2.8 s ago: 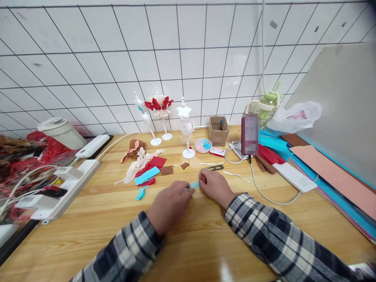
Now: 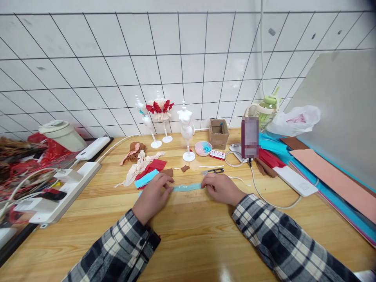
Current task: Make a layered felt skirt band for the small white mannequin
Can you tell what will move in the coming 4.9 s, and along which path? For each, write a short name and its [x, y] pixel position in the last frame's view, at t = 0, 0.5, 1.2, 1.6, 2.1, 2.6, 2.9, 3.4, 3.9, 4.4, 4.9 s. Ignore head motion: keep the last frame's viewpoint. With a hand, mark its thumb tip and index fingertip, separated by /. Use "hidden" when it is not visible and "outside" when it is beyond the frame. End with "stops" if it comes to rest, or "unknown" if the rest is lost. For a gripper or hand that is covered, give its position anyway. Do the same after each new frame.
narrow red strip: [148, 185] [148, 185] [170, 191] [186, 195] [186, 195] [184, 188] [186, 183] stops
left hand: [172, 186]/[174, 183] [149, 189]/[145, 187] [171, 187]/[172, 187] [185, 197]/[185, 196] [184, 197]/[184, 197] [171, 188]/[171, 189] [175, 182]/[174, 185] stops
right hand: [210, 186]/[202, 189] [210, 184]/[202, 186] [189, 203]/[189, 173] [193, 199]/[181, 192] [192, 195]/[188, 194] [197, 187]/[192, 186] [198, 181]/[195, 179] [200, 181]/[200, 180] [200, 182]/[200, 180] stops

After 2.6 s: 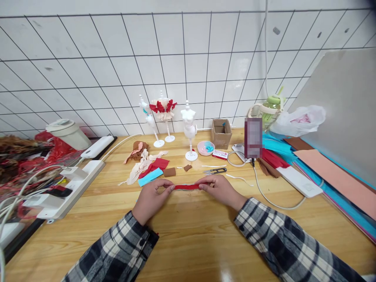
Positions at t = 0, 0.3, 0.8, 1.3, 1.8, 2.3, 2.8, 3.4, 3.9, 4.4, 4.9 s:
pale blue strip: [189, 187] [189, 187] [189, 187] [189, 187] [189, 187] [189, 187] [187, 186] [195, 185] [196, 184] [191, 187] [199, 192]
narrow red strip: [187, 187] [189, 182] [190, 183] [191, 183] [190, 184] [191, 183] [189, 182] [194, 182] [195, 182] [192, 183] [195, 188]
left hand: [174, 186]/[173, 187] [178, 181]/[177, 184] [179, 182]/[177, 185] [179, 182]/[177, 186] [178, 182]/[176, 185] [177, 182]/[176, 183] [176, 182]/[175, 182] [192, 205]/[195, 185] [192, 206]/[195, 187] [182, 190]/[184, 187] [195, 204]/[192, 176]
right hand: [200, 186]/[195, 185] [200, 180]/[198, 178] [202, 181]/[202, 179] [202, 182]/[202, 179] [203, 182]/[201, 180] [205, 182]/[203, 178] [204, 186]/[201, 185] [205, 184]/[203, 183] [205, 185]/[203, 182] [203, 186]/[203, 183] [206, 180]/[204, 182]

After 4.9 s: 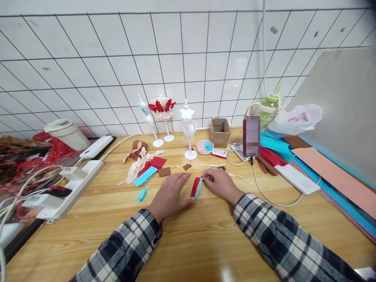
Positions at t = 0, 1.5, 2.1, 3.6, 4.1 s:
pale blue strip: [199, 189] [192, 188] [187, 190] [194, 188] [191, 190]
narrow red strip: [194, 186] [189, 190] [189, 195] [194, 185] [191, 186]
left hand: [195, 202]/[192, 175] [197, 190]/[194, 186] [188, 181]/[192, 188] [178, 189]/[187, 189] [149, 174]/[152, 171]
right hand: [205, 178]/[204, 180] [195, 192]/[197, 193] [200, 185]/[201, 190] [208, 178]/[202, 180] [207, 181]/[201, 180]

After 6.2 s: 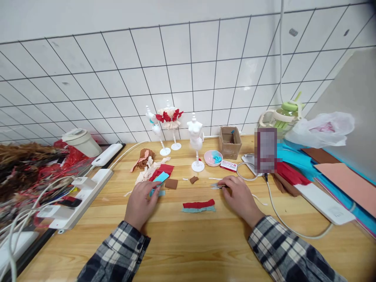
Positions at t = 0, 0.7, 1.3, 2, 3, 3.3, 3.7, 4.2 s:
pale blue strip: [199, 210] [205, 189] [196, 215] stops
narrow red strip: [199, 204] [203, 185] [197, 209] stops
brown strip: [194, 179] [194, 179] [194, 179] [194, 179] [195, 173] [191, 180] [186, 189] [187, 196]
left hand: [160, 188]/[161, 184] [191, 190]/[195, 190] [191, 211]/[196, 209] [178, 203]/[183, 196] [152, 205]/[152, 193] [166, 213]/[172, 205] [191, 207]/[185, 190] [183, 202]/[184, 198]
right hand: [225, 187]/[219, 184] [216, 195]/[208, 181] [223, 186]/[218, 183] [222, 184]/[219, 179] [202, 182]/[195, 176] [201, 183]/[200, 184] [187, 198]/[185, 196] [191, 202]/[189, 208]

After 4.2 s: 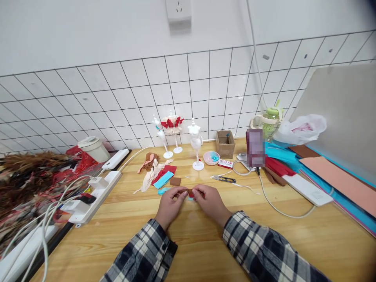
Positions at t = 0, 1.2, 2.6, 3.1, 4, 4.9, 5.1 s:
left hand: [187, 192]/[187, 190] [188, 192]/[188, 181] [184, 189]/[185, 192] [182, 189]/[185, 192] [187, 198]/[185, 200] [180, 192]/[179, 192] [179, 191]/[179, 191]
right hand: [194, 192]/[192, 197] [197, 189]/[197, 190] [194, 196]/[195, 194] [198, 194]/[198, 194] [202, 192]/[202, 192] [202, 192]/[203, 193] [205, 189]/[204, 190]

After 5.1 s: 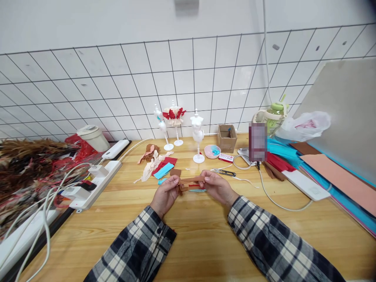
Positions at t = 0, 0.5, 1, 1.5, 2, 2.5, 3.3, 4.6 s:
brown strip: [189, 182] [190, 178] [182, 181] [194, 183] [195, 182] [196, 182] [198, 185] [183, 173]
black thread snips: [224, 172] [224, 172] [224, 172] [224, 172] hidden hidden hidden [202, 170]
left hand: [179, 181]/[179, 181] [174, 178]/[173, 177] [154, 181]/[153, 179] [199, 185]/[198, 188] [189, 183]/[187, 188] [189, 182]/[188, 188] [191, 186]/[186, 190] [185, 176]/[186, 171]
right hand: [205, 180]/[204, 181] [204, 179]/[201, 178] [208, 179]/[203, 176] [202, 181]/[204, 180] [207, 179]/[210, 179] [211, 184]/[213, 180] [212, 183]/[213, 178] [202, 178]/[202, 177]

